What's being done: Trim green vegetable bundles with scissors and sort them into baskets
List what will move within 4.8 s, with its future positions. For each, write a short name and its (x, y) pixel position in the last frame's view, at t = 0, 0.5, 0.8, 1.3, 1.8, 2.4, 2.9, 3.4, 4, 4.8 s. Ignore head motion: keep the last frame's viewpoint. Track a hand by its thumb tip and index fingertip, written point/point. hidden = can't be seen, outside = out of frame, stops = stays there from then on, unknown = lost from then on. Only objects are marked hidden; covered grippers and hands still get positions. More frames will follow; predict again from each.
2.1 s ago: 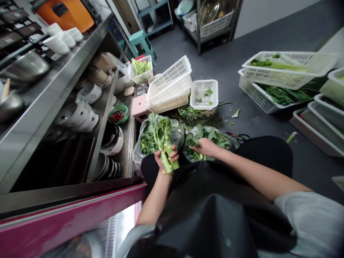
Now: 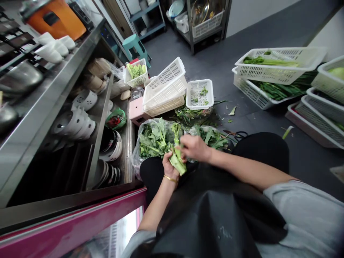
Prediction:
trimmed broccoli stalk: (176, 143) (179, 141) (170, 141) (179, 143) (177, 132) (171, 125) (223, 121) hidden hidden hidden
thick leafy broccoli stalk: (167, 145) (167, 141) (161, 144) (172, 144) (172, 135) (160, 131) (173, 126) (193, 118) (173, 130) (175, 130)
left hand: (172, 151)/(175, 150) (183, 154)/(183, 152) (167, 150)/(172, 149) (171, 151)/(181, 153) (171, 139)/(179, 143) (169, 131)/(172, 131) unknown
right hand: (174, 143)/(184, 144) (179, 133)/(182, 135) (182, 142)/(184, 140) (182, 132)/(182, 131) (177, 120)/(177, 122) (187, 94)/(191, 92) (222, 120)/(222, 123) (274, 116)/(268, 122) (177, 137)/(184, 138) (180, 130)/(184, 135)

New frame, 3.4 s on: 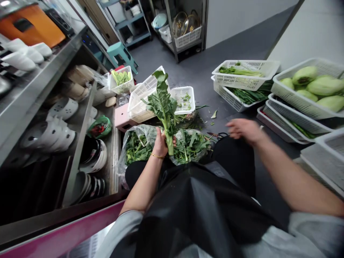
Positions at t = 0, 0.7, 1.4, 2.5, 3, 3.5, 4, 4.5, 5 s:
thick leafy broccoli stalk: (167, 125) (152, 137) (153, 137) (155, 135) (158, 139) (155, 142) (148, 146) (156, 147) (160, 146)
bunch of large green leaves: hidden hidden (166, 111) (159, 119) (166, 110) (170, 118) (178, 124) (161, 114) (146, 117)
left hand: (158, 126)/(172, 134) (148, 138)/(156, 141) (158, 141)/(159, 143) (166, 149)/(161, 146) (160, 147)/(161, 142) (151, 142)/(158, 145) (144, 140)/(154, 142) (147, 141)/(160, 146) (155, 142)/(163, 148)
right hand: (227, 122)/(225, 127) (155, 144)/(162, 143) (157, 137)/(161, 141) (158, 133)/(162, 133) (157, 126)/(161, 130) (161, 132)/(161, 136) (161, 142)/(167, 148) (155, 132)/(162, 137) (150, 138)/(158, 140)

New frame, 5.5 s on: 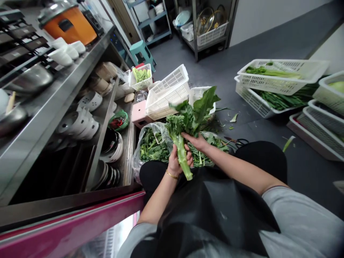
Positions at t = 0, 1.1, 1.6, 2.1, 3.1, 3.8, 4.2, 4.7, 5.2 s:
thick leafy broccoli stalk: (180, 147) (177, 142) (178, 143) (166, 142) (180, 145) (174, 147) (180, 151) (176, 150) (175, 150)
bunch of large green leaves: (197, 113) (203, 115) (199, 113) (196, 143) hidden hidden hidden hidden hidden
left hand: (176, 143)/(187, 147) (182, 143)/(177, 140) (182, 145)/(178, 140) (170, 147)/(167, 142) (184, 148)/(181, 146) (183, 148)/(179, 144) (181, 147)/(183, 146) (177, 145)/(179, 143) (176, 144)/(179, 145)
right hand: (182, 133)/(184, 136) (180, 134)/(181, 138) (179, 132)/(181, 135) (195, 144)/(200, 143) (178, 142)/(183, 143) (183, 142)/(188, 142) (182, 138)/(184, 139) (184, 138)/(189, 143) (182, 133)/(190, 138)

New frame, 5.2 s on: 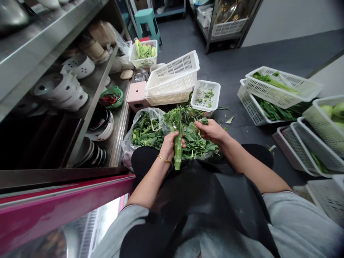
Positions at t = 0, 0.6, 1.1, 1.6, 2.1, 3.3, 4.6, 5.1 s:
thick leafy broccoli stalk: (178, 139) (170, 139) (181, 143) (184, 148) (182, 143) (179, 142) (181, 141) (182, 140)
left hand: (181, 134)/(182, 135) (180, 130)/(176, 131) (182, 139)/(185, 135) (186, 145)/(186, 141) (183, 139)/(180, 130) (181, 137)/(184, 125) (185, 141)/(183, 125) (189, 142)/(182, 124)
right hand: (193, 122)/(197, 130) (192, 138)/(196, 142) (191, 132)/(192, 136) (188, 142)/(183, 137) (200, 134)/(195, 131) (196, 119)/(196, 125) (194, 129)/(190, 127) (187, 125)/(191, 122)

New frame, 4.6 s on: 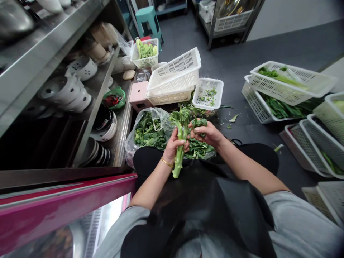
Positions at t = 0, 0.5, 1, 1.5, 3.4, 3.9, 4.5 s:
thick leafy broccoli stalk: (181, 141) (182, 141) (177, 140) (175, 132) hidden hidden hidden
left hand: (185, 142)/(183, 125) (189, 142)/(183, 124) (182, 137)/(182, 125) (175, 123)/(176, 122) unknown
right hand: (194, 129)/(191, 127) (187, 126)/(191, 122) (190, 117)/(191, 121) (201, 102)/(204, 103) (224, 113)/(223, 115) (207, 128)/(208, 130) (203, 128)/(205, 130)

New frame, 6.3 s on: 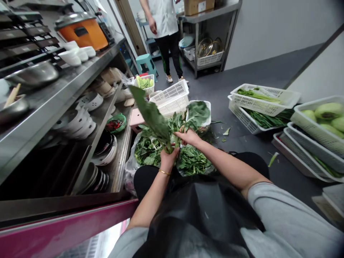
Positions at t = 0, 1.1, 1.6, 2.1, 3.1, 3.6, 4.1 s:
bunch of leafy broccoli stalks: (164, 133) (165, 138) (171, 145) (160, 145) (164, 147) (169, 146) (177, 149)
left hand: (179, 148)/(174, 145) (178, 150)/(176, 150) (174, 148)/(178, 151) (166, 148)/(166, 147) (173, 149)/(170, 149) (179, 150)/(178, 151) (183, 153)/(183, 154)
right hand: (175, 133)/(179, 136) (181, 133)/(183, 137) (177, 134)/(178, 141) (186, 150)/(194, 151) (176, 157)/(178, 156) (183, 152)/(184, 152) (252, 145)/(259, 149)

